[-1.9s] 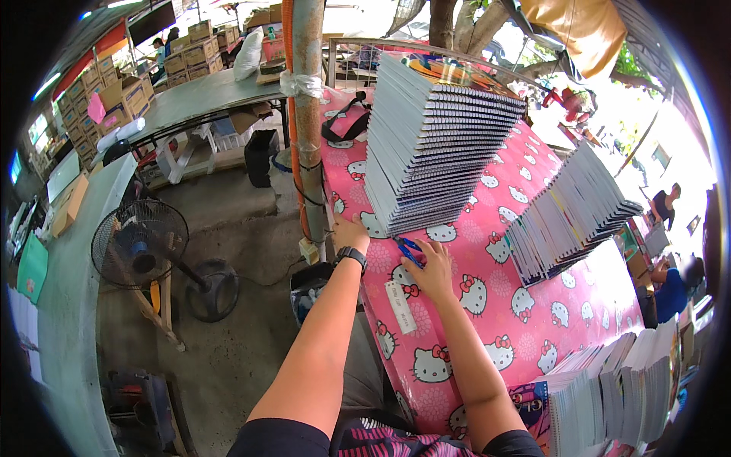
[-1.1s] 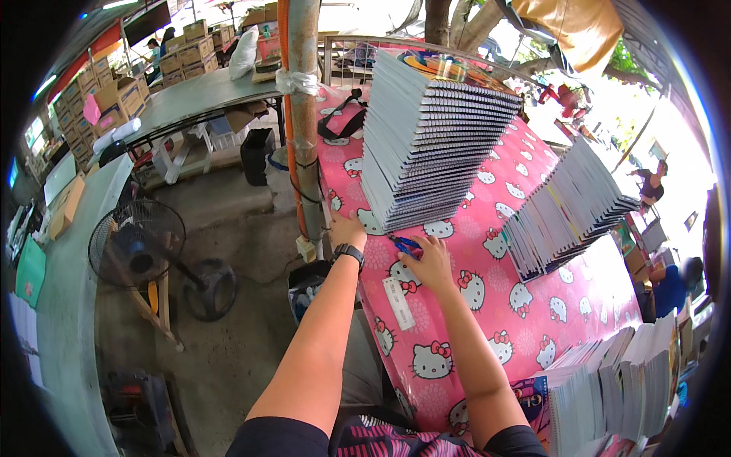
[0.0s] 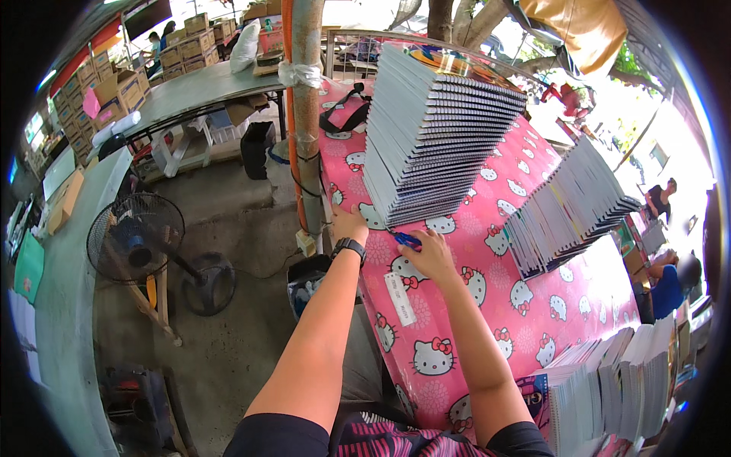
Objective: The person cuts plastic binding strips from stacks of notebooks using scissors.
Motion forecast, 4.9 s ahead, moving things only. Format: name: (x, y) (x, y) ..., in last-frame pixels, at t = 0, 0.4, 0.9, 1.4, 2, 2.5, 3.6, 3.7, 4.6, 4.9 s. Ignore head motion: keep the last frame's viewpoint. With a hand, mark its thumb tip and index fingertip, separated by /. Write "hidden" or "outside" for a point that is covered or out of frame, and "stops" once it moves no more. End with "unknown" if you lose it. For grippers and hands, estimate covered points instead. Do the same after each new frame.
blue-handled cutting pliers: (405, 239) (413, 242) (435, 262) (433, 259) (410, 329) (460, 349) (464, 271) (455, 258) (447, 228) (439, 225)
tall stack of spiral notebooks with orange cover: (431, 141) (431, 141) (431, 141) (421, 134) (449, 165) (446, 160) (485, 169) stops
left hand: (354, 207)/(334, 206) (354, 206)/(333, 206) (357, 201)/(342, 179) (355, 171)/(361, 159) (374, 257)/(379, 247) (447, 276)/(443, 249) (407, 256)/(404, 240) (405, 226)/(396, 202) (425, 198)/(420, 186) (421, 203)/(417, 191)
right hand: (402, 249)/(414, 235) (414, 227)/(412, 245) (433, 274)/(449, 254) (429, 272)/(445, 255) (410, 343)/(411, 321) (477, 359)/(455, 337) (450, 279)/(459, 276) (446, 271)/(458, 263) (443, 249)/(459, 239) (434, 251)/(450, 238)

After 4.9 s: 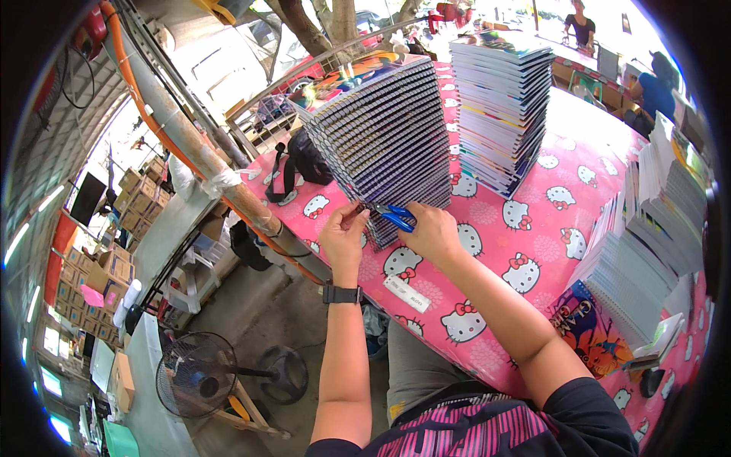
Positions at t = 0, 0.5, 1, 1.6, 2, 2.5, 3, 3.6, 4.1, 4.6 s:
blue-handled cutting pliers: (394, 215) (397, 218) (400, 220) (396, 221) (393, 223) (397, 225) (400, 230) (403, 234) stops
left hand: (363, 211)/(356, 204) (363, 213)/(355, 206) (362, 215)/(353, 207) (362, 219)/(353, 210) (362, 218)/(352, 210) (336, 220)/(349, 222) (344, 207)/(364, 222) (343, 211)/(364, 225) (342, 210)/(362, 228) (336, 213)/(359, 228)
right hand: (404, 238)/(411, 217) (406, 235)/(415, 207) (408, 238)/(416, 217) (406, 242)/(414, 223) (402, 239)/(410, 220) (406, 243)/(414, 213) (408, 251)/(417, 233) (410, 251)/(418, 235) stops

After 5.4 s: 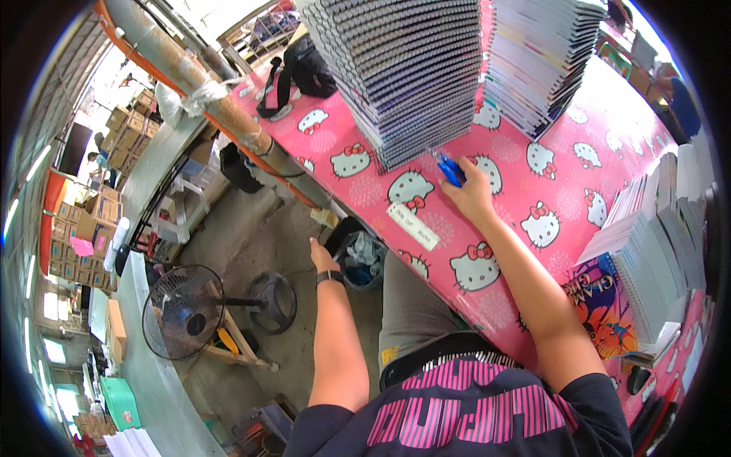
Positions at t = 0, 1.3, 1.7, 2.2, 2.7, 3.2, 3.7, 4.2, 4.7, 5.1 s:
blue-handled cutting pliers: (449, 169) (410, 166) (404, 167) (404, 170) (404, 171) (409, 172) (407, 173) (405, 173) (401, 175) (397, 176)
left hand: (312, 237)/(319, 236) (374, 159)/(368, 151) (373, 160)/(365, 151) (374, 164)/(364, 154) (372, 163)/(363, 154) (382, 172)/(365, 154) (395, 178)/(368, 149) (379, 173)/(372, 160) (376, 175)/(373, 168) (375, 173)/(373, 166)
right hand: (445, 180)/(451, 164) (419, 182)/(427, 164) (416, 188)/(420, 170) (415, 187)/(421, 171) (414, 189)/(423, 172) (421, 185)/(428, 163) (423, 189)/(431, 166) (423, 187)/(429, 165) (421, 187)/(428, 167) (417, 187)/(421, 181)

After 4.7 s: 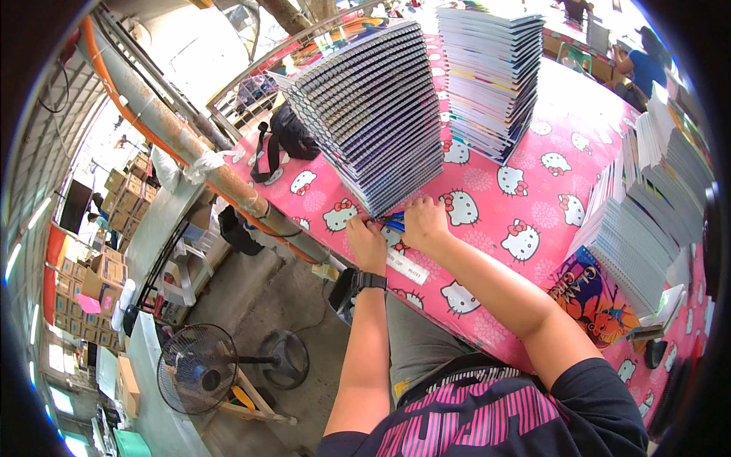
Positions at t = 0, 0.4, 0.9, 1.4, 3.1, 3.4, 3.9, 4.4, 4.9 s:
blue-handled cutting pliers: (392, 221) (388, 222) (389, 220) (418, 216) (384, 169) (382, 170) (377, 165) (375, 155) (372, 150)
left hand: (369, 224)/(366, 218) (368, 223)/(366, 216) (368, 223)/(367, 216) (392, 238)/(380, 233) (350, 167)/(337, 158) (345, 164)/(336, 158) (342, 164)/(334, 160) (336, 158)/(327, 152) (334, 152)/(326, 148)
right hand: (411, 229)/(415, 210) (407, 229)/(410, 224) (409, 231)/(415, 211) (431, 227)/(434, 213) (399, 184)/(404, 156) (397, 188)/(405, 166) (393, 181)/(402, 163) (391, 172)/(399, 151) (389, 166)/(398, 147)

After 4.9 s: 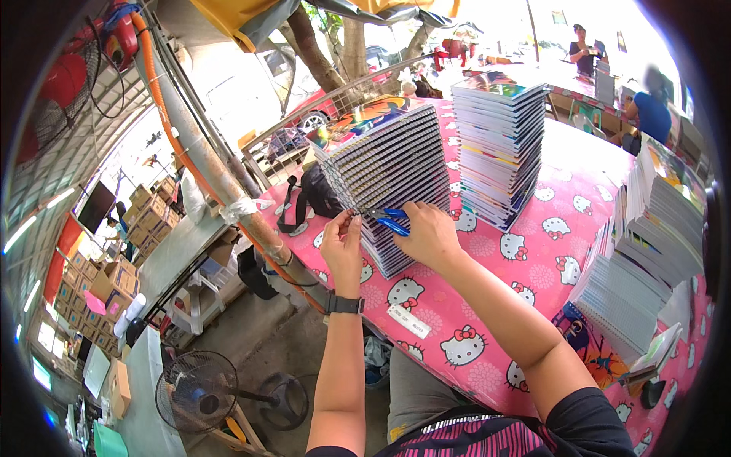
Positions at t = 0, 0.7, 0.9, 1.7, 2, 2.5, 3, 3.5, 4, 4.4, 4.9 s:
blue-handled cutting pliers: (388, 218) (393, 217) (385, 215) (389, 219) (393, 215) (385, 213) (382, 209) (375, 202) (381, 203) (376, 195) (373, 187)
left hand: (356, 217)/(349, 212) (354, 218)/(348, 215) (354, 215)/(347, 210) (351, 216)/(347, 211) (318, 225)/(332, 218) (331, 188)/(341, 193) (331, 186)/(340, 197) (331, 185)/(340, 192) (334, 185)/(339, 187) (334, 183)/(337, 183) (332, 180)/(335, 178)
right hand: (401, 233)/(410, 216) (402, 234)/(413, 218) (397, 230)/(407, 211) (399, 234)/(410, 223) (400, 230)/(410, 209) (395, 230)/(404, 215) (391, 227)/(402, 210) (388, 220)/(398, 197) (392, 222)/(404, 205) (388, 213)/(399, 196) (386, 202)/(397, 184)

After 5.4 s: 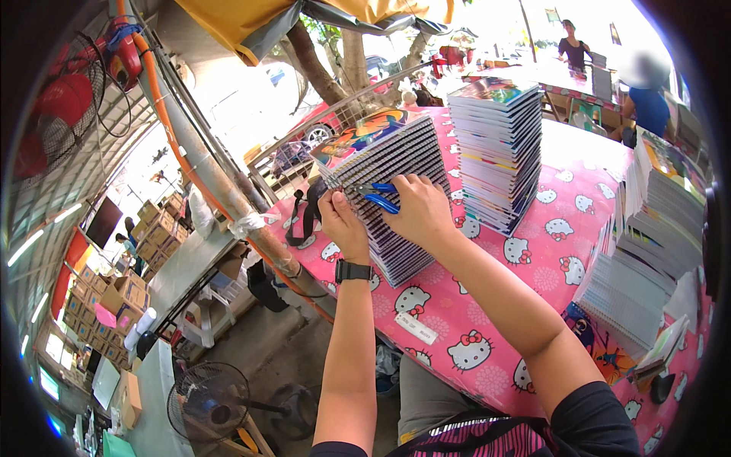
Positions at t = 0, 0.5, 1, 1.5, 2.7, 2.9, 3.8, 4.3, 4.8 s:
blue-handled cutting pliers: (377, 194) (378, 189) (377, 191) (370, 186) (467, 272) (471, 274) (394, 186) (378, 190) (381, 206)
left hand: (337, 193)/(338, 191) (335, 188)/(333, 184) (329, 182)/(330, 177) (330, 180)/(332, 177) (318, 350)/(319, 347) (324, 361)/(322, 359) (332, 114)/(320, 118) (366, 126)/(341, 133) (362, 122)/(336, 128)
right hand: (391, 207)/(400, 188) (388, 205)/(398, 185) (386, 209)/(397, 192) (381, 202)/(393, 180) (461, 283)/(459, 278) (461, 284)/(459, 279) (393, 205)/(392, 173) (384, 204)/(380, 170) (377, 203)/(371, 206)

